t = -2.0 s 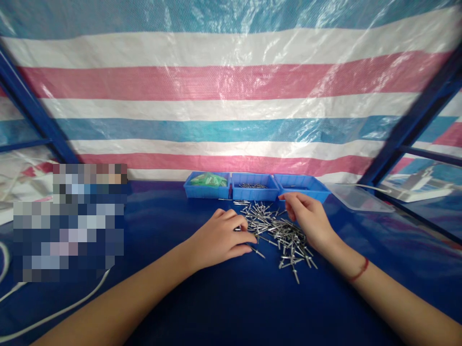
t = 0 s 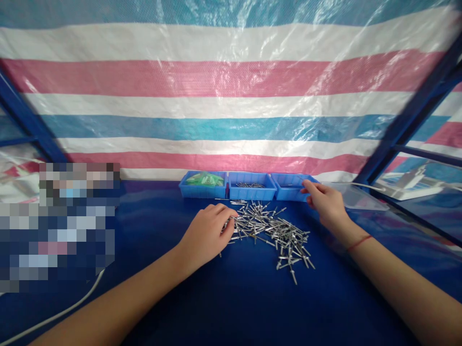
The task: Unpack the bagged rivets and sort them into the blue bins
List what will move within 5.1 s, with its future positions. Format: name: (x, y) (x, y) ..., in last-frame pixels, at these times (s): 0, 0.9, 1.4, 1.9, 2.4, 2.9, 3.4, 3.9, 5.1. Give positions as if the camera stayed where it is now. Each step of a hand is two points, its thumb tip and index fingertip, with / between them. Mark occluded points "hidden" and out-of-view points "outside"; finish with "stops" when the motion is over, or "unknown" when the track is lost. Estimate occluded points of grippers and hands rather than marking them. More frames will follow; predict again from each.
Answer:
left hand: (231, 220)/(237, 219) (227, 220)/(229, 223) (233, 217)/(234, 219) (245, 219)/(247, 223) (247, 224)/(248, 224) (250, 231)/(254, 231) (248, 231)/(251, 232) (243, 226)/(243, 222) (231, 216)/(233, 218)
right hand: (303, 181)/(301, 189) (264, 210)/(260, 219) (262, 223)/(262, 236) (259, 230)/(253, 234) (252, 229)/(249, 232) (251, 226)/(251, 228) (251, 227)/(250, 229) (252, 226)/(250, 232) (250, 220)/(245, 216)

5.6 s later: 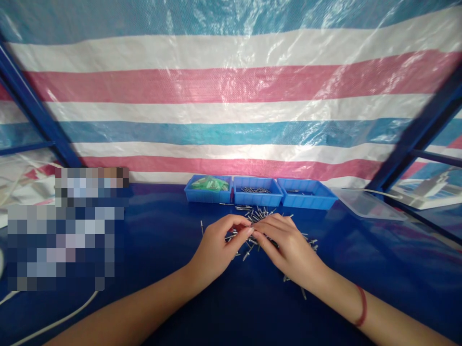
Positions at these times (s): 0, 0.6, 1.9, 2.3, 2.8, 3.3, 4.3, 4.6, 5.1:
silver blind rivet: hidden hidden hidden hidden (251, 227) (257, 228) (297, 191) hidden hidden
left hand: (248, 229)/(250, 227) (247, 227)/(250, 230) (231, 231)/(235, 231) (234, 221)/(234, 227) (249, 226)/(252, 231) (257, 235)/(256, 237) (228, 231)/(234, 234) (232, 233)/(230, 239) (236, 233)/(235, 234)
right hand: (256, 234)/(248, 237) (261, 232)/(257, 230) (267, 221)/(262, 221) (260, 232)/(256, 234) (259, 228)/(255, 229) (261, 230)/(258, 234) (301, 189)/(298, 198) (279, 209)/(276, 214) (262, 239)/(257, 244)

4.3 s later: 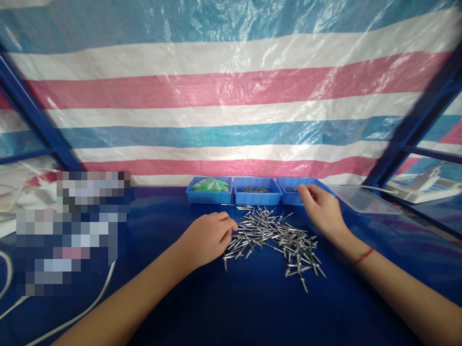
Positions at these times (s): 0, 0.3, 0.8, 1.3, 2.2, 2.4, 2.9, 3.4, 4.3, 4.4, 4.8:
silver blind rivet: hidden hidden hidden (257, 225) (260, 227) (260, 227) (303, 190) hidden hidden hidden hidden
silver blind rivet: (195, 238) (195, 238) (195, 238) (195, 238) (195, 238) (195, 238) (202, 239) (219, 237) (257, 232) (259, 231) (266, 229)
left hand: (230, 230)/(236, 233) (234, 232)/(233, 238) (239, 232)/(237, 233) (254, 230)/(253, 222) (253, 229)/(254, 230) (254, 231)/(255, 230) (198, 235)/(204, 230) (220, 226)/(220, 229) (251, 229)/(253, 231) stops
right hand: (299, 187)/(297, 196) (279, 207)/(276, 213) (263, 237)/(259, 242) (262, 231)/(258, 240) (269, 230)/(264, 229) (268, 231)/(267, 235) (309, 185)/(310, 182) (279, 211)/(274, 213) (257, 238)/(255, 243) (260, 235)/(258, 239) (267, 230)/(266, 233)

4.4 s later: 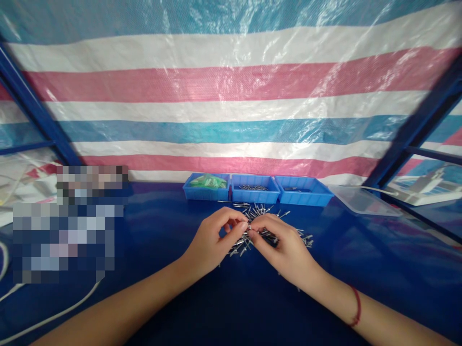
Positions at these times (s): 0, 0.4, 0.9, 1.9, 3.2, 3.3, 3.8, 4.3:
silver blind rivet: (249, 227) (256, 225) (305, 187) hidden hidden hidden hidden hidden
silver blind rivet: hidden hidden hidden (246, 238) (251, 227) (252, 227) (248, 230) (299, 189)
left hand: (243, 225)/(245, 226) (244, 227)/(247, 227) (244, 238)/(250, 237) (242, 244)/(241, 244) (249, 232)/(250, 233) (247, 231)/(248, 232) (249, 237)/(246, 223) (246, 249)/(241, 242)
right hand: (252, 232)/(250, 236) (260, 227)/(258, 230) (304, 187)/(305, 185) (256, 240)/(259, 251) (257, 230)/(255, 232) (257, 229)/(256, 232) (255, 230)/(251, 236) (305, 185)/(302, 193)

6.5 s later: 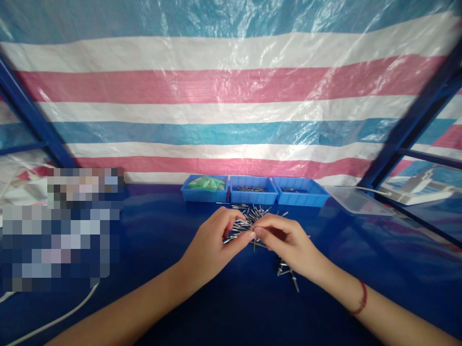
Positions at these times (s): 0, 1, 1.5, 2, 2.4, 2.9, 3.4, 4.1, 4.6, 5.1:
silver blind rivet: hidden (231, 249) (239, 237) (248, 227) (252, 229) (246, 230) (293, 192) hidden hidden hidden
silver blind rivet: hidden (243, 255) (243, 255) (243, 255) (243, 255) (243, 255) (243, 255) (248, 232) (254, 230) (246, 229)
left hand: (245, 232)/(242, 223) (226, 260)/(226, 252) (237, 236)/(235, 241) (248, 233)/(248, 244) (250, 237)/(251, 238) (249, 234)/(244, 233) (238, 253)/(237, 247) (246, 230)/(247, 238) (253, 236)/(253, 236) (247, 233)/(245, 231)
right hand: (256, 228)/(254, 235) (281, 200)/(280, 198) (260, 227)/(255, 228) (255, 231)/(253, 232) (256, 232)/(252, 232) (254, 236)/(247, 242) (297, 187)/(294, 193) (253, 239)/(250, 234) (257, 233)/(254, 233) (257, 231)/(255, 233)

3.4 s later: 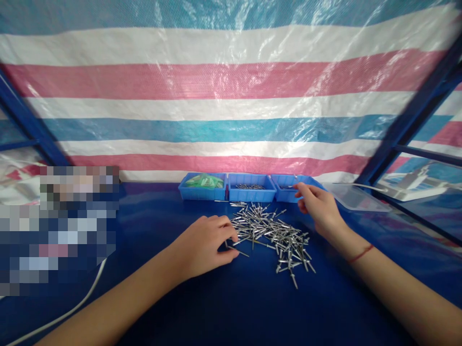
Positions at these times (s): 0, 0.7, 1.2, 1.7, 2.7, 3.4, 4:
silver blind rivet: (240, 253) (246, 229) (253, 227) (244, 226) (289, 188) hidden hidden
left hand: (236, 250)/(236, 245) (244, 227)/(245, 236) (252, 234)/(252, 233) (245, 231)/(244, 228) (239, 239)/(237, 241) (237, 229)/(239, 232) (242, 229)/(247, 230)
right hand: (296, 184)/(293, 190) (252, 237)/(248, 232) (256, 230)/(252, 231) (255, 229)/(254, 231) (297, 184)/(293, 190) (261, 223)/(257, 229) (255, 227)/(252, 227)

